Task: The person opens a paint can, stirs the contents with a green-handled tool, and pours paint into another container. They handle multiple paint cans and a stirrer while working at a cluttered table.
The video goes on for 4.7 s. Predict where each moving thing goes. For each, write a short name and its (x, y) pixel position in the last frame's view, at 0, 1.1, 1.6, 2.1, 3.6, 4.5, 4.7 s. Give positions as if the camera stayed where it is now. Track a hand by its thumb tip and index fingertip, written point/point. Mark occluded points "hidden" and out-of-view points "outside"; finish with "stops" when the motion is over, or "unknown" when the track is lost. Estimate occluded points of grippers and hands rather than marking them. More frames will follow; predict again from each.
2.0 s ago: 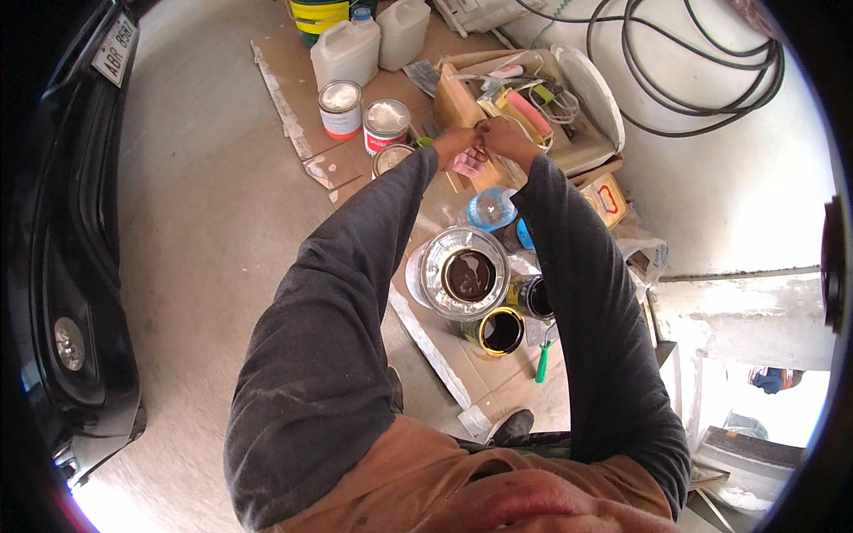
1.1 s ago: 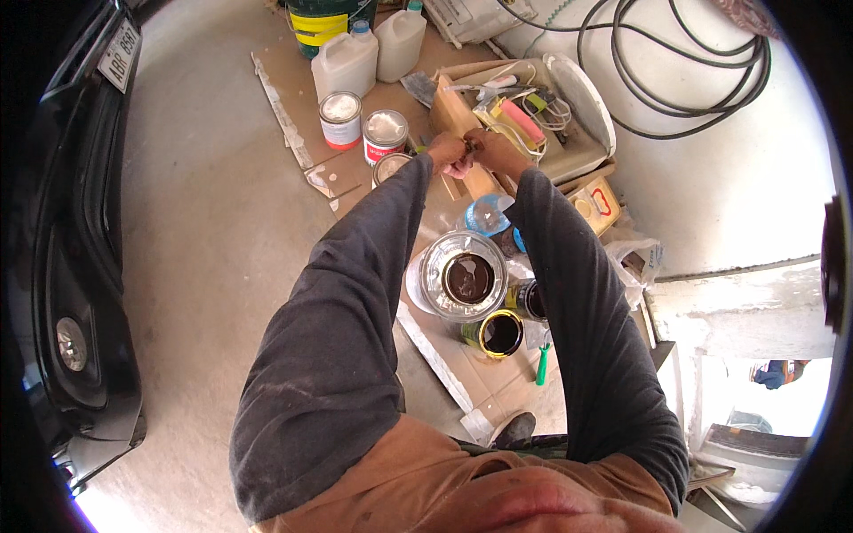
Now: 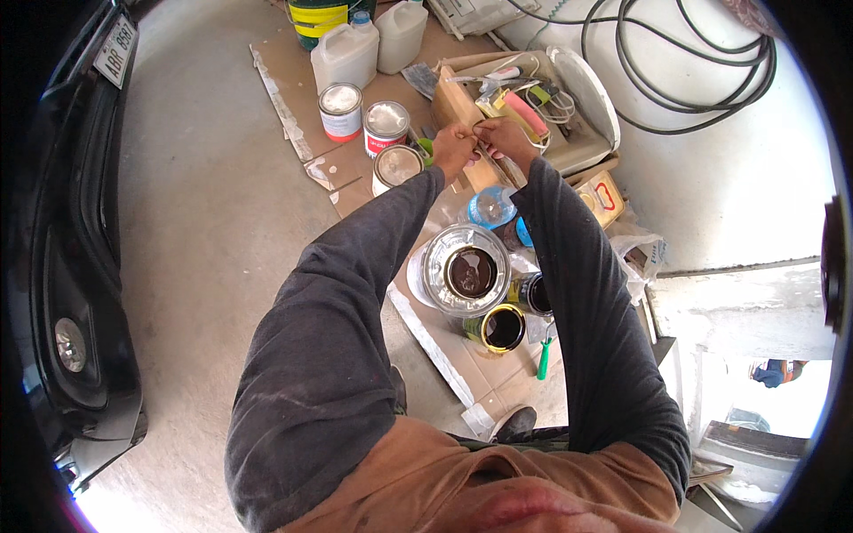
small thin piece of wood: hidden hidden hidden hidden (646, 336) (595, 351) (587, 353)
left hand: (470, 133)/(473, 137) (470, 141)/(465, 148) (472, 133)/(473, 140) (474, 137)/(476, 141) (647, 329)/(650, 315) (594, 352)/(600, 335) (589, 352)/(598, 335)
right hand: (477, 131)/(476, 139) (474, 138)/(474, 145) (478, 132)/(479, 143) (478, 134)/(480, 139) (654, 350)/(657, 338) (602, 354)/(597, 349) (592, 350)/(588, 346)

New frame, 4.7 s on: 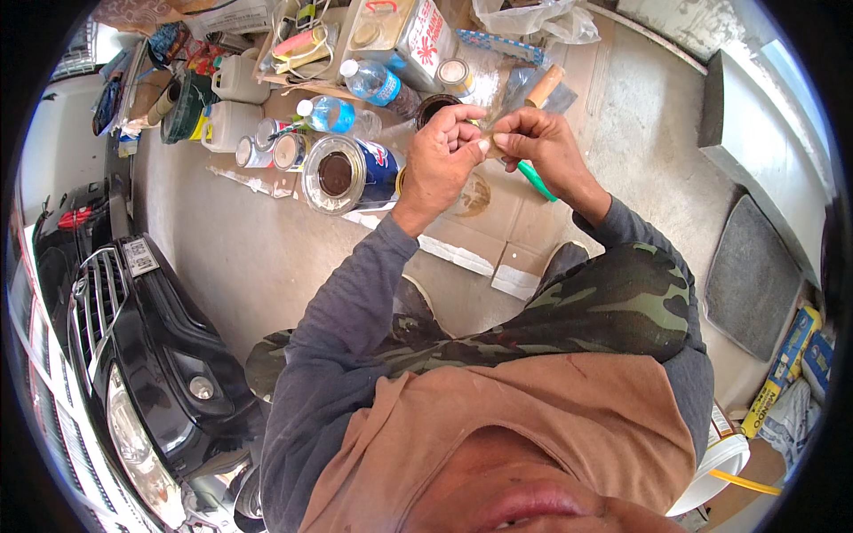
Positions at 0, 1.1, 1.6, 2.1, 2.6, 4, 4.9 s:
small thin piece of wood: (490, 144) (480, 182) (477, 188) (477, 181) (449, 171) (462, 177) (471, 192)
left hand: (484, 143)/(482, 115) (456, 203)/(424, 181) (467, 216)/(430, 185) (470, 213)/(434, 183) (466, 207)/(428, 172) (453, 215)/(434, 186) (458, 214)/(438, 186)
right hand: (494, 137)/(490, 136) (487, 176)/(482, 175) (480, 182)/(477, 183) (480, 174)/(477, 173) (467, 174)/(455, 170) (469, 171)/(463, 171) (473, 188)/(475, 186)

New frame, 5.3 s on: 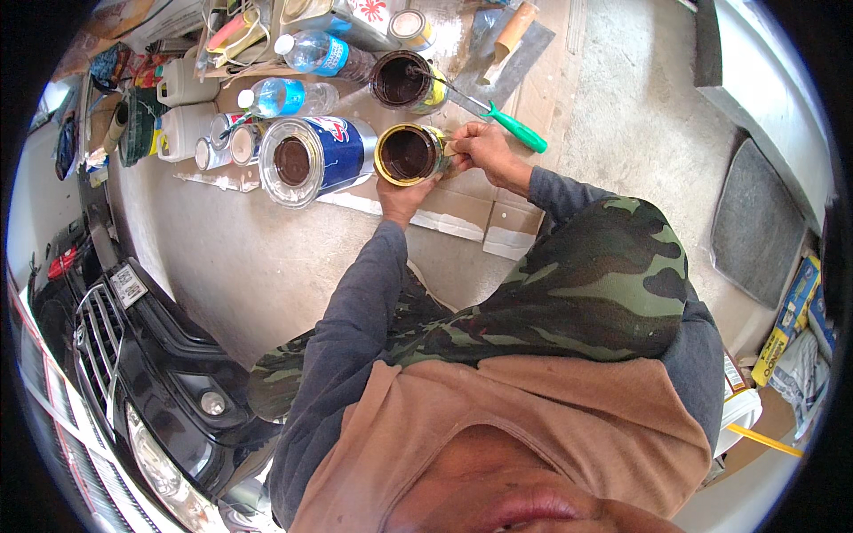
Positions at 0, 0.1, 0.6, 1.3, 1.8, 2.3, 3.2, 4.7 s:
small yellow-rimmed paint can: (412, 155) (411, 154) (413, 150) (423, 145) (433, 136) (435, 130) stops
small thin piece of wood: (448, 148) (444, 144) (445, 145) (423, 123) (416, 108) (426, 102) (421, 105) (475, 113)
left hand: (437, 174)/(410, 149) (436, 174)/(409, 150) (444, 172)/(410, 149) (450, 166)/(398, 141) (449, 158)/(403, 132) (455, 155)/(408, 132) stops
right hand: (449, 141)/(450, 139) (447, 141)/(448, 139) (449, 143)/(451, 140) (440, 121)/(426, 115) (421, 102)/(416, 100) (424, 98)/(426, 96) (420, 101)/(420, 97) (475, 113)/(482, 111)

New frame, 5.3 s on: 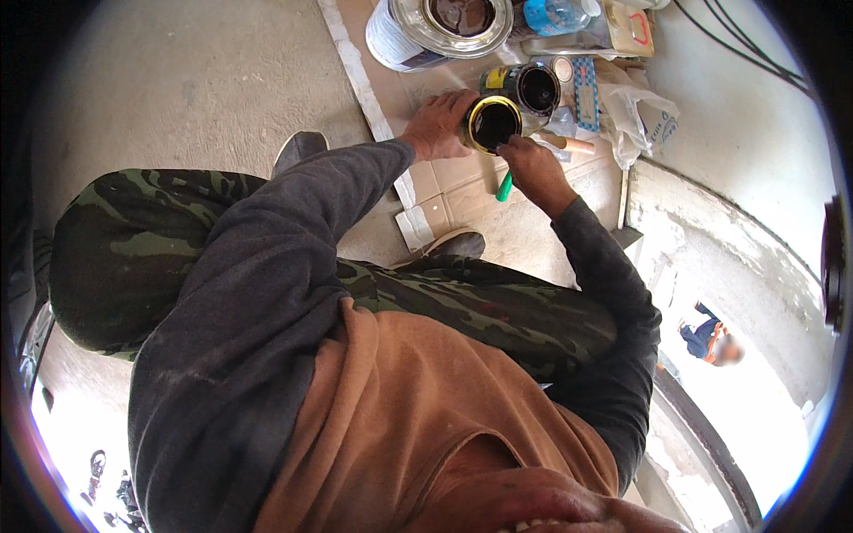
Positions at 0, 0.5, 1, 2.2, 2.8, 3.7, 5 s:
small thin piece of wood: (497, 147) (520, 113) (514, 123) (524, 128) (519, 119) (520, 126) (495, 152)
right hand: (513, 159)/(505, 155) (525, 113)/(523, 109) (520, 127)/(518, 124) (530, 114)/(526, 110) (524, 120)/(519, 113) (526, 125)/(524, 124) (509, 168)/(498, 151)

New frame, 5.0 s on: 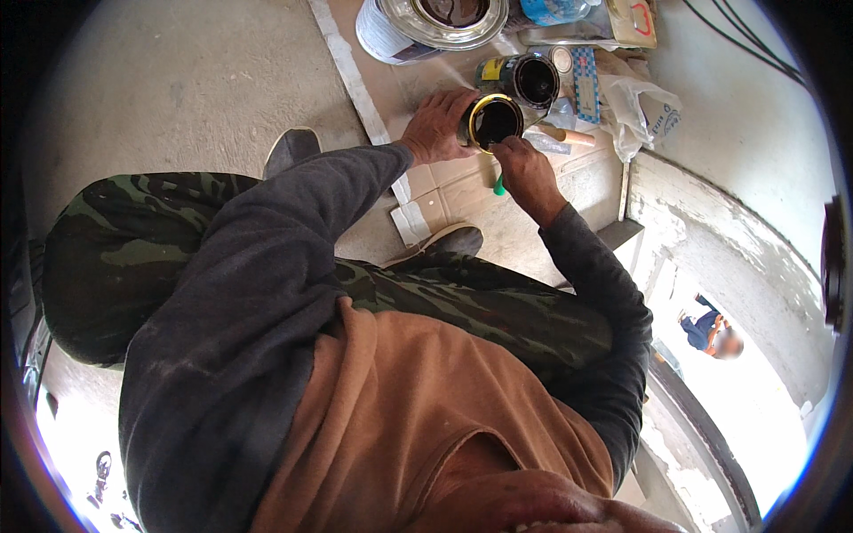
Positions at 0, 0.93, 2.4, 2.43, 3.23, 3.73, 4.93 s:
small thin piece of wood: (492, 145) (504, 142) (598, 105) (596, 103) hidden hidden hidden
left hand: (474, 146)/(478, 92) (414, 172)/(421, 134) (430, 262)/(432, 205) (429, 263)/(431, 206) (419, 234)/(413, 184) (399, 221)/(383, 177) outside
right hand: (507, 161)/(495, 144) (512, 147)/(509, 138) (601, 107)/(598, 103) (602, 105)/(599, 100) (622, 66)/(628, 60) (592, 62)/(599, 56) (554, 120)/(547, 100)

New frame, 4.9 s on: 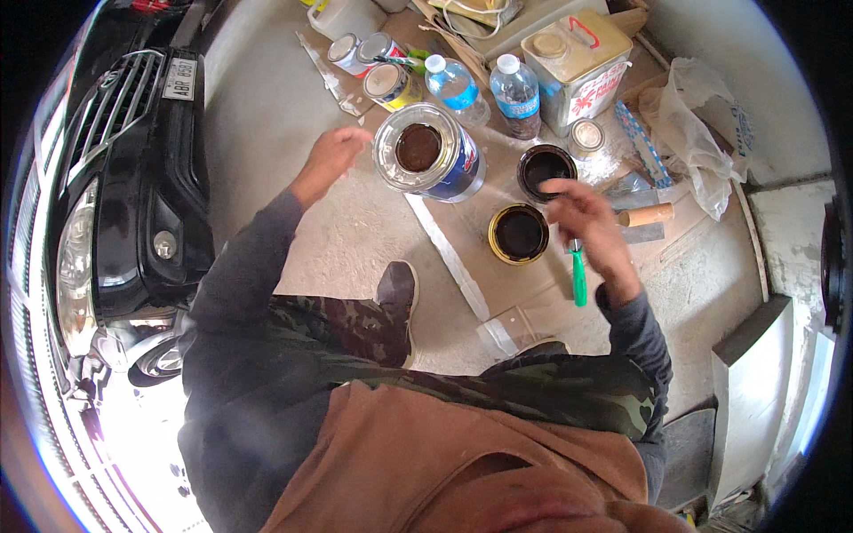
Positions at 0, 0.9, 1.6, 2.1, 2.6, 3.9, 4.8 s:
round gold lid with brown-coated underside: (417, 147) (441, 153) (515, 229) (525, 230) (523, 226) (520, 238) (516, 230)
left hand: (361, 143)/(370, 143) (406, 147)/(410, 150) (476, 229)/(491, 213) (523, 252)/(513, 229) (518, 250)/(508, 232) (478, 200)/(470, 210) (513, 271)/(472, 198)
right hand: (555, 207)/(545, 191) (474, 157)/(466, 154) (534, 265)/(533, 251) (558, 247)/(566, 241) (527, 241)/(546, 240) (529, 254)/(558, 235) (688, 187)/(677, 163)

